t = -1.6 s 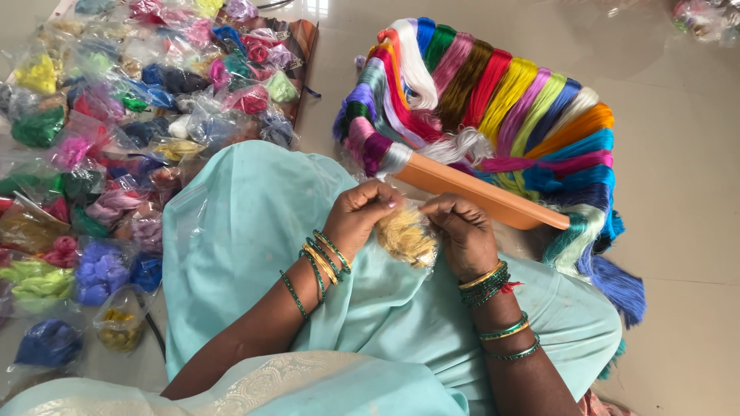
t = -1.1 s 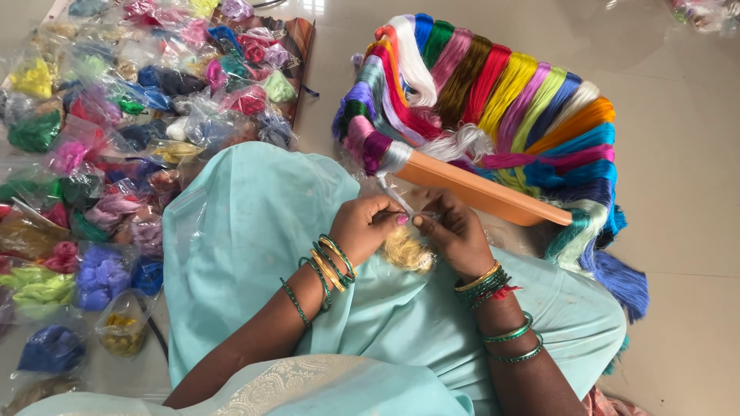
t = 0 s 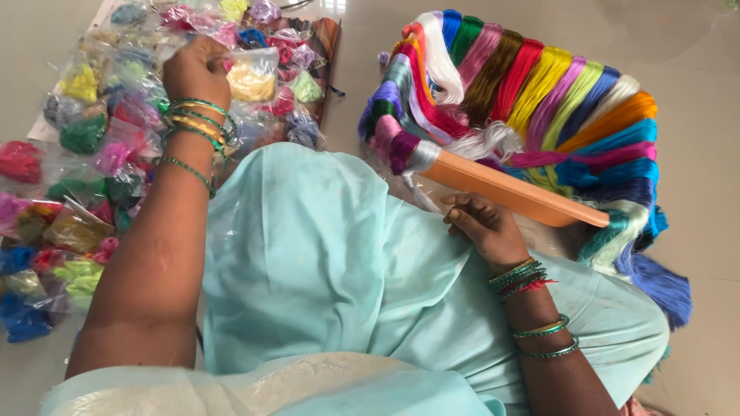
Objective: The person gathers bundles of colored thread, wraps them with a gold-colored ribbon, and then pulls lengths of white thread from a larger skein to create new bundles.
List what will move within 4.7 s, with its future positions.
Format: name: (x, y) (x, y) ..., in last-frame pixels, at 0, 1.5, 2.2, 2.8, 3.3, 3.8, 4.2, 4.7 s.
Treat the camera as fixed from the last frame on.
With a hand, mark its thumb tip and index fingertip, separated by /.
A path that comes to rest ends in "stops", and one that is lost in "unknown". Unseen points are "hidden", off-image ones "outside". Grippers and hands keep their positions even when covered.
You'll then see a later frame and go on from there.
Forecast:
small plastic bag of gold thread: (251, 77) (256, 137) stops
long white thread skein: (449, 150) (449, 150) (460, 171) (500, 214) (596, 315) (620, 316) (588, 261) (656, 247)
left hand: (220, 59)/(222, 51) (338, 176)/(327, 169) (411, 214)/(388, 164) (415, 219)/(412, 205) (418, 250)/(414, 240) (461, 300)/(464, 288) (425, 199)/(430, 180) (476, 238)/(477, 224)
right hand: (454, 214)/(445, 204) (430, 192)/(428, 174) (460, 186)/(443, 181) (562, 213)/(559, 201) (720, 361)/(705, 367) (463, 308)/(469, 244) outside/(737, 312) (482, 305)/(538, 223)

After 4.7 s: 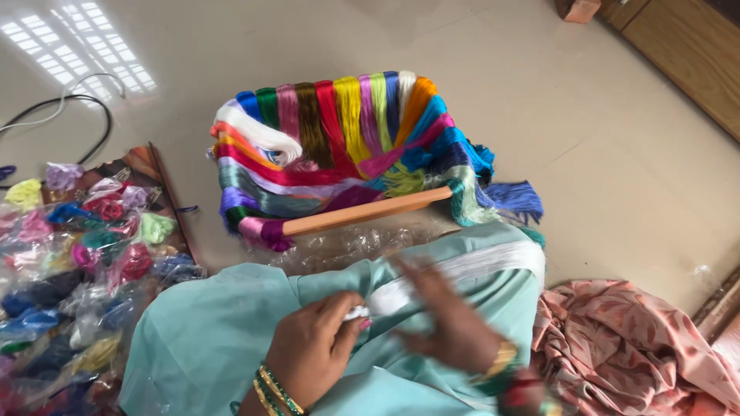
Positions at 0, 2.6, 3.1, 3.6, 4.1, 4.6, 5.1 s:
long white thread skein: (462, 268) (385, 258) (384, 258) (383, 267) (416, 276) (427, 276) (423, 264)
left hand: (361, 319)/(356, 307) (301, 299)/(296, 289) (305, 299)/(298, 289) (294, 296)/(289, 282) (293, 282)/(290, 268) (286, 265)/(283, 251) (314, 299)/(310, 277)

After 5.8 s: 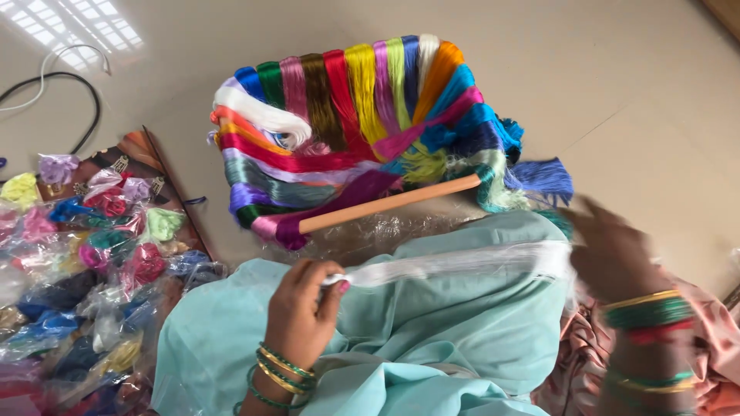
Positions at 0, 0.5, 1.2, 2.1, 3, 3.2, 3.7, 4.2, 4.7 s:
long white thread skein: (462, 261) (429, 254) (494, 252) (496, 249) (478, 249) (490, 242) (460, 243) (452, 264) (434, 258)
left hand: (340, 282)/(334, 271) (314, 292)/(305, 282) (380, 318)/(379, 303) (386, 315)/(391, 300) (370, 307)/(363, 293) (388, 311)/(379, 295) (307, 280)/(296, 269) (356, 309)/(353, 293) (287, 327)/(282, 313)
right hand: (569, 260)/(561, 212) (525, 239)/(500, 223) (398, 321)/(371, 261) (422, 306)/(400, 251) (503, 269)/(501, 206) (399, 315)/(370, 262) (607, 216)/(597, 202) (464, 254)/(455, 220) (549, 212)/(541, 193)

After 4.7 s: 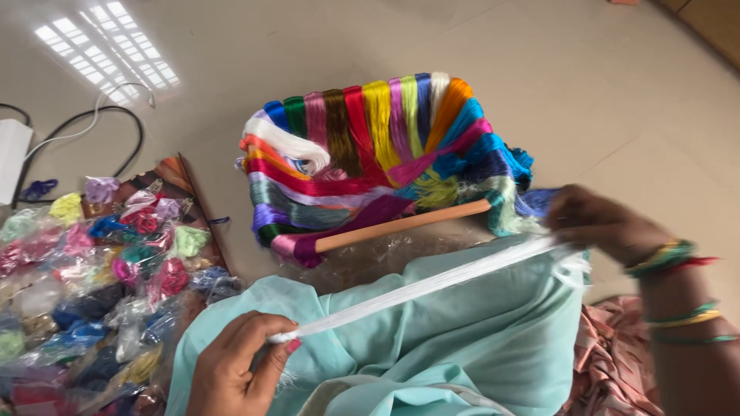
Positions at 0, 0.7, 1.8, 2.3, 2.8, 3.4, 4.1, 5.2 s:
long white thread skein: (439, 281) (480, 280) (490, 265) (441, 284) (465, 291) (448, 278) (489, 274) (482, 278)
left hand: (295, 343)/(291, 329) (357, 339)/(352, 322) (373, 339)/(367, 321) (268, 327)/(264, 310) (371, 311)/(370, 293) (284, 301)/(280, 289) (362, 305)/(353, 292) (357, 311)/(345, 297)
right hand: (559, 238)/(550, 219) (374, 340)/(341, 295) (387, 352)/(360, 269) (614, 242)/(599, 234) (476, 276)/(457, 233) (607, 255)/(609, 249) (379, 306)/(361, 252) (369, 319)/(342, 254)

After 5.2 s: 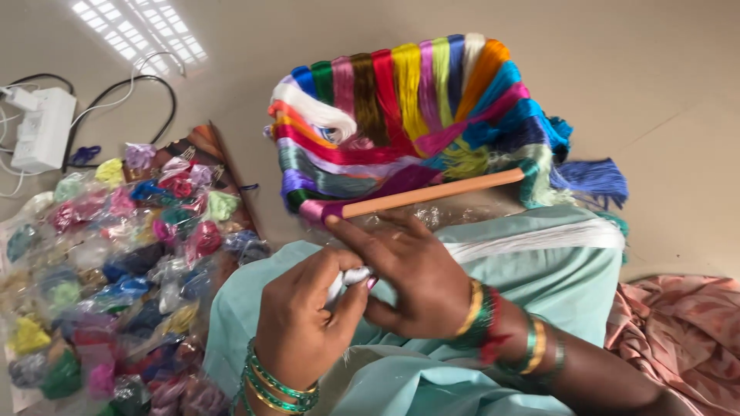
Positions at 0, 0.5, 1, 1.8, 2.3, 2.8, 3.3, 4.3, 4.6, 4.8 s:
long white thread skein: (497, 246) (454, 249) (468, 257) (463, 272) (517, 258) (477, 264) (472, 260) (520, 262) (451, 251) (443, 248)
left hand: (365, 276)/(354, 262) (277, 264)/(263, 251) (363, 274)/(364, 256) (297, 274)/(291, 259) (342, 282)/(338, 260) (336, 279)/(335, 261) (329, 307)/(324, 286) (401, 314)/(407, 292) (348, 301)/(352, 278) (312, 287)/(303, 272)
right hand: (378, 286)/(351, 219) (652, 229)/(640, 220) (458, 238)/(437, 208) (672, 263)/(668, 246) (418, 260)/(400, 217) (613, 243)/(609, 224) (497, 252)/(503, 198) (532, 275)/(535, 207) (457, 251)/(429, 238) (592, 215)/(566, 196)

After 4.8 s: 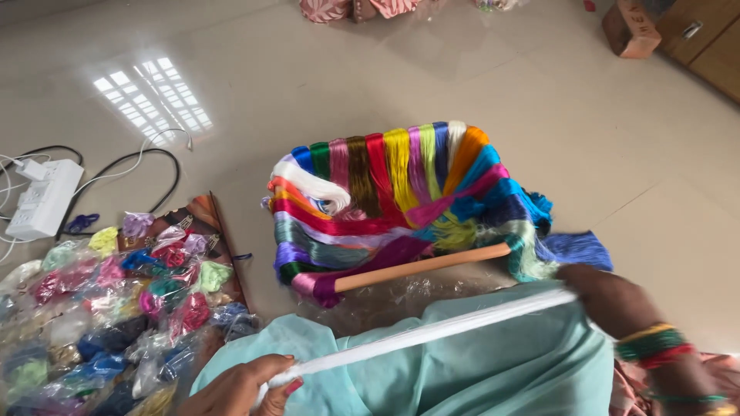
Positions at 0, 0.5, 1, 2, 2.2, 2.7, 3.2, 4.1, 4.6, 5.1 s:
long white thread skein: (434, 330) (481, 350) (429, 362) (508, 336) (428, 329) (454, 329) (411, 321) (465, 322) (447, 336) (472, 328)
left hand: (297, 379)/(289, 363) (332, 390)/(333, 363) (329, 387)/(334, 363) (328, 382)/(328, 361) (262, 374)/(258, 354) (338, 358)/(332, 340) (275, 363)/(266, 346) (297, 377)/(301, 352) (286, 361)/(280, 342) (303, 364)/(302, 342)
right hand: (581, 292)/(554, 272) (655, 336)/(639, 298) (450, 372)/(428, 367) (425, 386)/(401, 366) (574, 306)/(553, 288) (509, 307)/(504, 264) (544, 286)/(521, 267) (381, 392)/(348, 356) (644, 303)/(628, 295) (382, 365)/(352, 325)

